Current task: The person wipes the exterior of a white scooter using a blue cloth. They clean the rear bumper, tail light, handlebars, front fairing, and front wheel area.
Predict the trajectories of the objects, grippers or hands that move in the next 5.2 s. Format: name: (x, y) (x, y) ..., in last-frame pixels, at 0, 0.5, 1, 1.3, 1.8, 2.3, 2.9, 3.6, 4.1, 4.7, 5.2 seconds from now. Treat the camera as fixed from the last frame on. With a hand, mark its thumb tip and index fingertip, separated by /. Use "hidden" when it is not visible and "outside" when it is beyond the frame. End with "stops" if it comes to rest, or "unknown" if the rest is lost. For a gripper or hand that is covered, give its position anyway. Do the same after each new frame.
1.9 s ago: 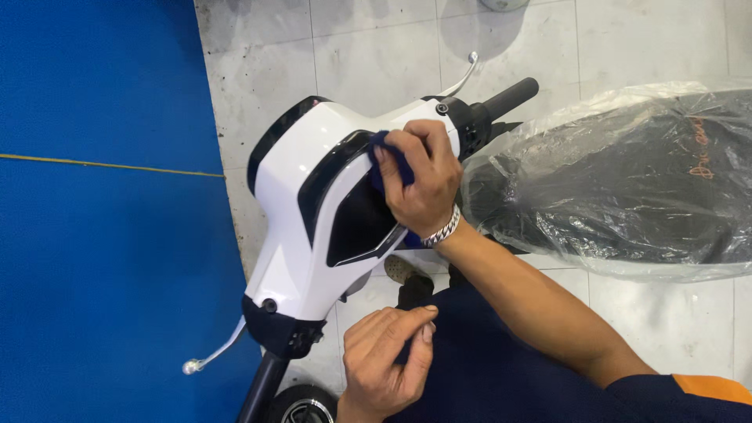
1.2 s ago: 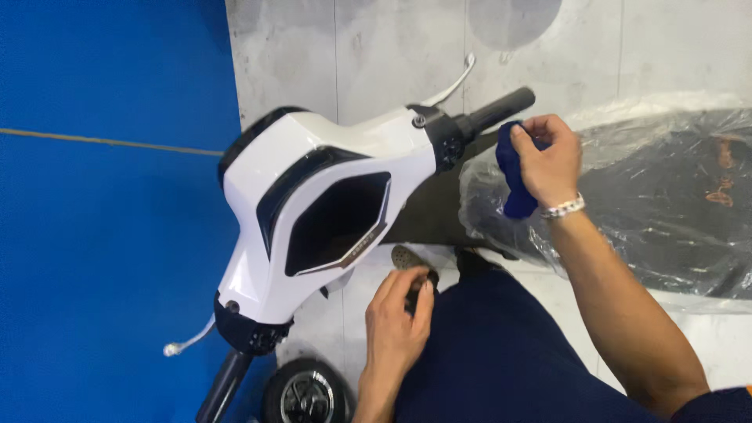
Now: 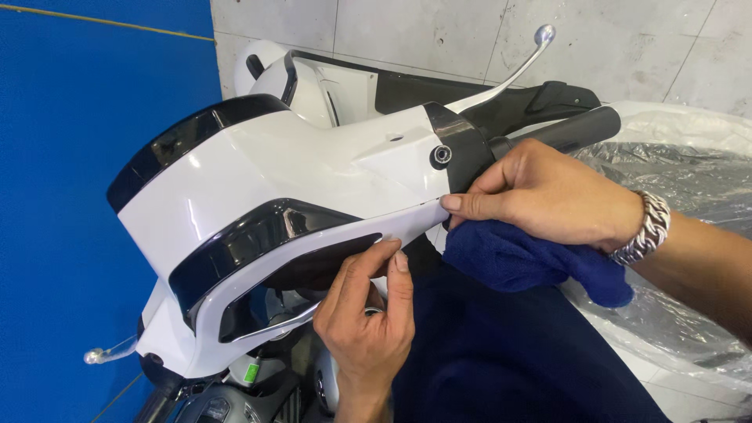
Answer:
blue cloth: (523, 258) (526, 252) (534, 252) (530, 250) (522, 267) (439, 299) (418, 293) (415, 299) (522, 229) (432, 150) (423, 170)
left hand: (400, 253)/(392, 239) (398, 252)/(392, 239) (399, 254)/(393, 239) (397, 255)/(390, 238) (383, 273)/(374, 254) (412, 210)/(424, 146) (421, 204)/(425, 139) (438, 200)/(438, 136) (433, 201)/(446, 131) (222, 319)/(216, 308) outside/(261, 419)
right hand: (441, 207)/(452, 222) (438, 207)/(468, 221) (442, 210)/(462, 223) (437, 211)/(463, 223) (443, 213)/(462, 230) (426, 232)/(429, 227) (426, 225)/(429, 215) (431, 225)/(429, 216) (490, 243)/(540, 221) (298, 122)/(328, 109) (365, 179)/(347, 128)

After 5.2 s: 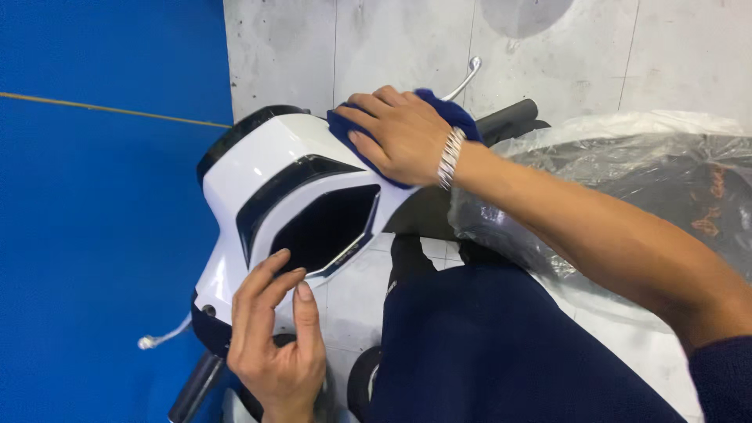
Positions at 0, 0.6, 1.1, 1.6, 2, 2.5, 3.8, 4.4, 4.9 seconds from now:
blue cloth: (399, 135) (481, 140) (440, 165) (311, 292) (402, 209) (396, 236) (259, 280) (202, 339) (288, 320)
left hand: (304, 283)/(302, 274) (380, 280)/(378, 268) (379, 310)/(376, 301) (332, 372)/(326, 361) (316, 375)/(313, 365) (326, 370)/(324, 360) outside/(270, 422) outside (288, 377)/(272, 359)
right hand: (361, 142)/(347, 115) (473, 134)/(469, 107) (419, 208)/(408, 177) (279, 342)/(242, 352) (399, 242)/(379, 248) (414, 254)/(369, 280) (198, 258)/(188, 242) (232, 364)/(194, 343) (316, 326)/(301, 316)

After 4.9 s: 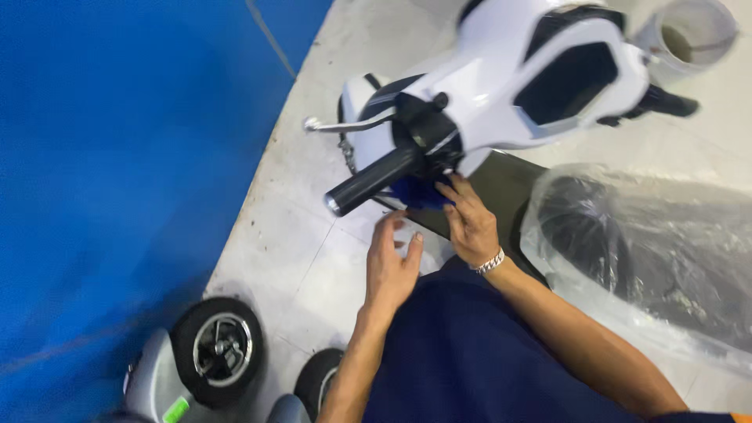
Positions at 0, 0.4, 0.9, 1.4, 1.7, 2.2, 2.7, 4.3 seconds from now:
blue cloth: (421, 192) (503, 233) (580, 46) (492, 65) (465, 75) (381, 78) outside outside
left hand: (419, 237)/(405, 214) (454, 229)/(454, 218) (588, 87)/(543, 63) outside (461, 16)/(472, 57) (389, 45)/(387, 43) (574, 14)/outside outside
right hand: (450, 207)/(442, 190) (514, 218)/(518, 214) (664, 106)/(692, 60) (570, 104)/(606, 54) (435, 97)/(485, 53) (385, 93)/(430, 69) (406, 123)/(425, 145) outside/(561, 9)

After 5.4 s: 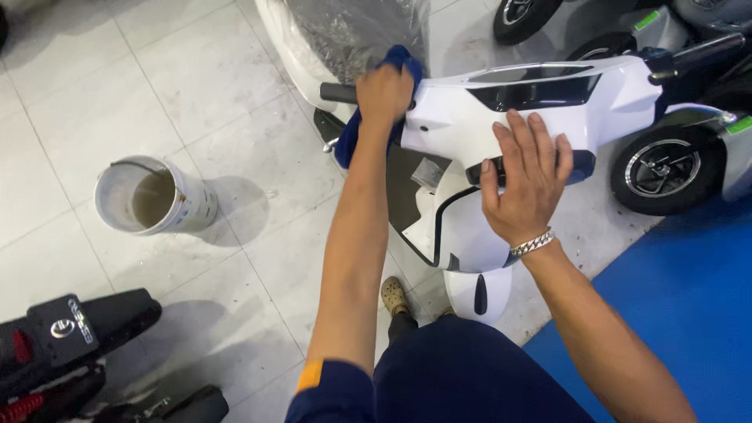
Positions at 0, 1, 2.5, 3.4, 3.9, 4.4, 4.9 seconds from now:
blue cloth: (378, 103) (408, 120) (492, 113) (510, 160) (532, 159) (503, 170) (470, 108)
white scooter handlebar with display: (535, 103) (534, 105) (586, 83) (576, 95) (584, 85) stops
left hand: (406, 67)/(395, 80) (417, 105)/(423, 83) (500, 91)/(502, 83) (523, 156)/(524, 154) (553, 145)/(542, 156) (515, 153)/(512, 172) (484, 72)/(477, 103)
right hand: (487, 164)/(497, 129) (508, 169)/(505, 149) (663, 54)/(665, 29) (598, 146)/(569, 154) (605, 146)/(580, 146) (605, 152)/(615, 156) (608, 20)/(636, 15)

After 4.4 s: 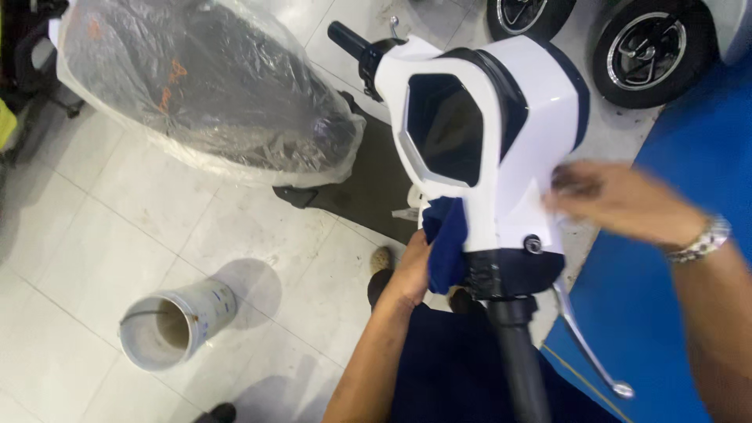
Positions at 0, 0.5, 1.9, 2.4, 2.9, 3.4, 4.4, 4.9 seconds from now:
blue cloth: (445, 241) (386, 182) (391, 135) (387, 145) (395, 187) (410, 208) (519, 154) (549, 203)
left hand: (448, 225)/(458, 230) (379, 144)/(393, 161) (402, 108)/(402, 131) (394, 116)/(401, 118) (388, 154)/(403, 159) (389, 179)/(409, 180) (567, 166)/(540, 150) (556, 254)/(549, 201)
right hand: (541, 201)/(561, 175) (475, 65)/(510, 28) (499, 58)/(517, 33) (554, 214)/(596, 227) (576, 234)/(633, 239) (534, 218)/(563, 238) (580, 263)/(596, 204) (584, 268)/(573, 227)

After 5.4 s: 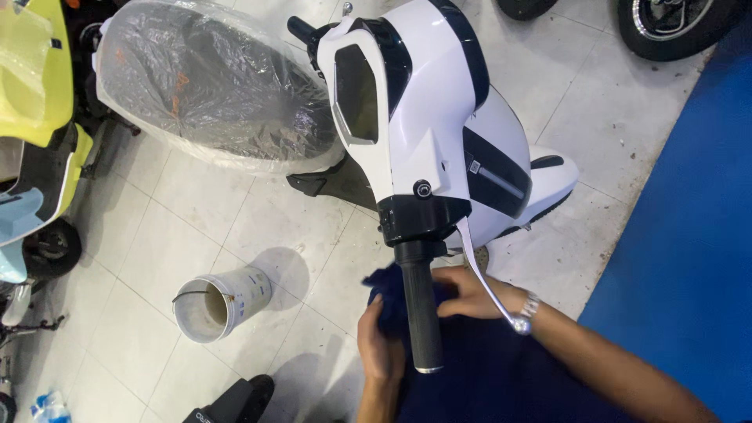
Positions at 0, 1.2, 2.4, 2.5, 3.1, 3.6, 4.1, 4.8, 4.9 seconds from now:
blue cloth: (397, 300) (462, 259) (604, 309) (618, 322) (541, 304) (544, 230) (477, 183) (531, 199) (535, 201)
left hand: (373, 302)/(388, 289) (402, 320)/(372, 259) (551, 355)/(539, 347) (613, 349)/(603, 341) (528, 344)/(517, 332) (475, 301)/(478, 291) (445, 174)/(404, 197) (529, 227)/(532, 209) (529, 233)/(529, 214)
right hand: (433, 312)/(421, 282) (452, 270)/(462, 246) (625, 293)/(637, 250) (621, 330)/(603, 287) (598, 235)/(569, 227) (610, 146)/(599, 137) (452, 130)/(452, 93) (521, 198)/(517, 185) (520, 200)/(520, 196)

